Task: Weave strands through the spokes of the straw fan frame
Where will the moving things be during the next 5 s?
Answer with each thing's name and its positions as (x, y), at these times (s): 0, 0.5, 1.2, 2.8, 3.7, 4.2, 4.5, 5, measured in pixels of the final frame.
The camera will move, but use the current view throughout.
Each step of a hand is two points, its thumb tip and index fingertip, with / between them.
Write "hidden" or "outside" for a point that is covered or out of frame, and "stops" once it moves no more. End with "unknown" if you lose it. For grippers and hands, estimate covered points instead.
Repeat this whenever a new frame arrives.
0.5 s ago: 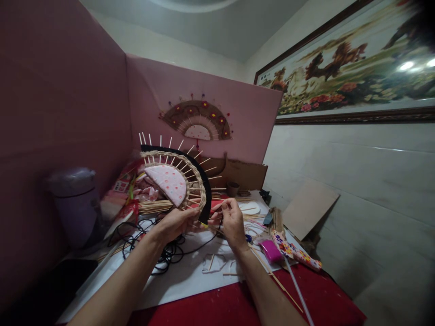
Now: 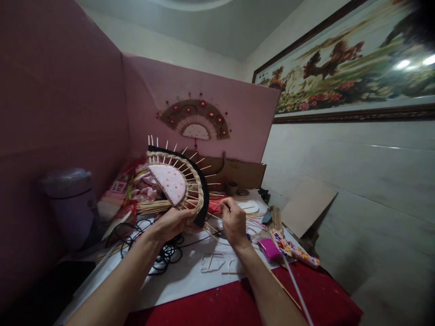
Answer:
semicircular woven fan frame with spokes: (179, 181) (182, 183) (171, 183) hidden (188, 191) (192, 196) stops
long black cord: (175, 248) (174, 253) (172, 256) (174, 256) (172, 256) (170, 255) stops
left hand: (199, 214)/(204, 204) (197, 214)/(203, 206) (188, 206)/(193, 198) unknown
right hand: (222, 202)/(220, 207) (221, 204)/(221, 209) (220, 206)/(221, 212) (225, 196)/(226, 203) (224, 202)/(227, 209) (236, 196)/(235, 202) stops

